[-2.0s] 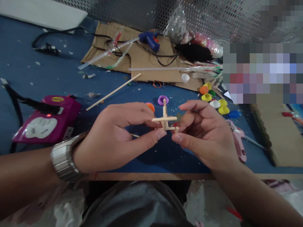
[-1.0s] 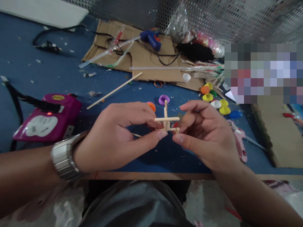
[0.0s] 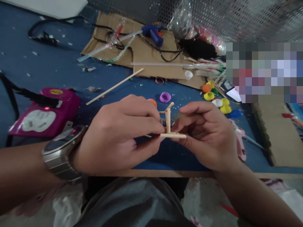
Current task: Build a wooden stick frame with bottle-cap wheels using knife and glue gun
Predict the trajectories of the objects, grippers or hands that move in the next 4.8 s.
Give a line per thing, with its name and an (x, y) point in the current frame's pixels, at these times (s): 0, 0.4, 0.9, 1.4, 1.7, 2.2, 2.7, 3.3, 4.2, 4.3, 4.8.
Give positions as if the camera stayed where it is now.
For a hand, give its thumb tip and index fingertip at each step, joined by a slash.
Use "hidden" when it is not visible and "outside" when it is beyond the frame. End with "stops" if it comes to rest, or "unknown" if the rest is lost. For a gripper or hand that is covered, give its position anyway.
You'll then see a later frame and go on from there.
wooden stick frame: (169, 125) (170, 128) (170, 127) (170, 126) (170, 126) (170, 125) (169, 122) (169, 124) (168, 125) (169, 125) (164, 113)
left hand: (160, 130)/(164, 143) (161, 133)/(164, 147) (159, 133)/(162, 142) (160, 132)/(166, 145) (160, 132)/(164, 144) (161, 130)/(164, 143) (163, 130)/(165, 141) (163, 130)/(165, 141) (162, 130)/(165, 143) (162, 130)/(166, 144) (162, 123)/(160, 131)
right hand: (168, 141)/(181, 112) (169, 141)/(183, 113) (169, 139)/(181, 112) (169, 142)/(188, 122) (170, 139)/(188, 123) (170, 140)/(187, 123) (177, 140)/(193, 116) (175, 140)/(196, 119) (172, 139)/(197, 116) (173, 139)/(198, 117) (185, 128)/(207, 103)

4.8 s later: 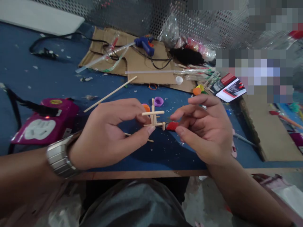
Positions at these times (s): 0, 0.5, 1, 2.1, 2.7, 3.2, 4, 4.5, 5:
wooden stick frame: (153, 117) (149, 110) (148, 108) stops
short wooden stick piece: (164, 126) (161, 119) (160, 118) (158, 119) (157, 118) (156, 115) (157, 116) stops
left hand: (153, 126)/(151, 133) (149, 119)/(145, 126) (149, 117)/(142, 126) (145, 116)/(143, 124) (144, 116)/(143, 124) (145, 113)/(143, 122) (146, 115)/(143, 122) stops
right hand: (173, 129)/(188, 106) (197, 127)/(202, 97) (224, 108)/(212, 82) (187, 110)/(205, 81) (186, 108)/(203, 84) (193, 98)/(196, 87) (194, 99)/(197, 88) (188, 109)/(196, 85) (188, 104)/(185, 103)

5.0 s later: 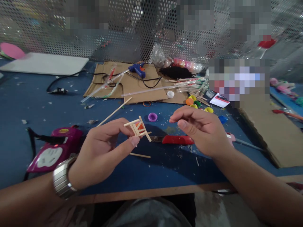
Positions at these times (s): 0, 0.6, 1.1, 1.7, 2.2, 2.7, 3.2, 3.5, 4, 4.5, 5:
wooden stick frame: (137, 127) (138, 128) (138, 128) (139, 128) (149, 139) (151, 138) (153, 139) stops
short wooden stick piece: (148, 137) (149, 137) (149, 138) (150, 138) (158, 147) (161, 143) hidden hidden hidden hidden hidden
left hand: (137, 136)/(134, 143) (140, 136)/(136, 145) (139, 137)/(135, 145) (140, 136)/(136, 144) (149, 147)/(148, 152) (150, 148)/(150, 148) (146, 147)/(148, 148) (145, 148)/(148, 151) (146, 149)/(149, 151) (144, 149)/(147, 151) (149, 149)/(148, 152)
right hand: (174, 121)/(171, 121) (176, 116)/(172, 117) (176, 116)/(175, 110) (179, 117)/(173, 125) (158, 150)/(159, 146) (159, 145)/(161, 147) (160, 148)/(158, 148) (161, 146)/(158, 150) (161, 146)/(159, 152) (159, 150)/(160, 146) (159, 149)/(158, 146)

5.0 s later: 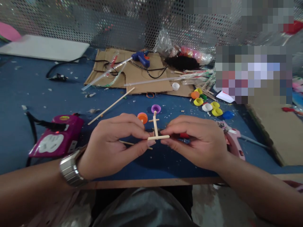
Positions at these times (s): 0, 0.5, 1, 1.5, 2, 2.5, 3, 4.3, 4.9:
wooden stick frame: (157, 130) (155, 129) (156, 130) (156, 132) (157, 133) (151, 124) (147, 119) (139, 108) (140, 105)
pink glue gun: (232, 137) (232, 137) (232, 137) (232, 137) (232, 137) (232, 137) hidden hidden (279, 135)
left hand: (151, 139)/(151, 143) (150, 140)/(149, 143) (151, 141)/(150, 145) (151, 142)/(148, 148) (151, 144)/(149, 150) (148, 134)/(147, 138) (143, 129)/(139, 134) (144, 121)/(137, 124) (144, 121)/(136, 121)
right hand: (162, 140)/(162, 137) (168, 137)/(167, 141) (167, 137)/(168, 143) (169, 139)/(170, 146) (170, 141)/(173, 146) (189, 131)/(196, 138) (189, 106)/(193, 82) unknown

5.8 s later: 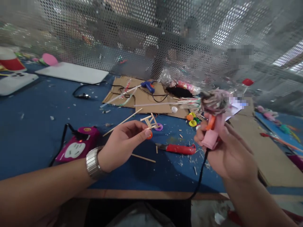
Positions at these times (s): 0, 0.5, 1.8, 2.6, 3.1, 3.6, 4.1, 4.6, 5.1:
pink glue gun: (214, 115) (195, 126) (187, 133) stops
right hand: (217, 125)/(205, 123) (199, 128)/(189, 138) (195, 132)/(186, 157) (191, 135)/(185, 157) stops

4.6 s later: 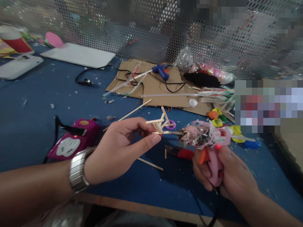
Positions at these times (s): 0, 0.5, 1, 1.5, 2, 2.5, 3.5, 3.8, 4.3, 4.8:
right hand: (219, 148)/(202, 169) (220, 147)/(203, 170) (224, 147)/(207, 172) (225, 148)/(206, 170) (227, 148)/(207, 173) (227, 147)/(209, 174) (228, 148)/(212, 171) (227, 149)/(210, 169) (229, 150)/(211, 167) (226, 150)/(212, 168)

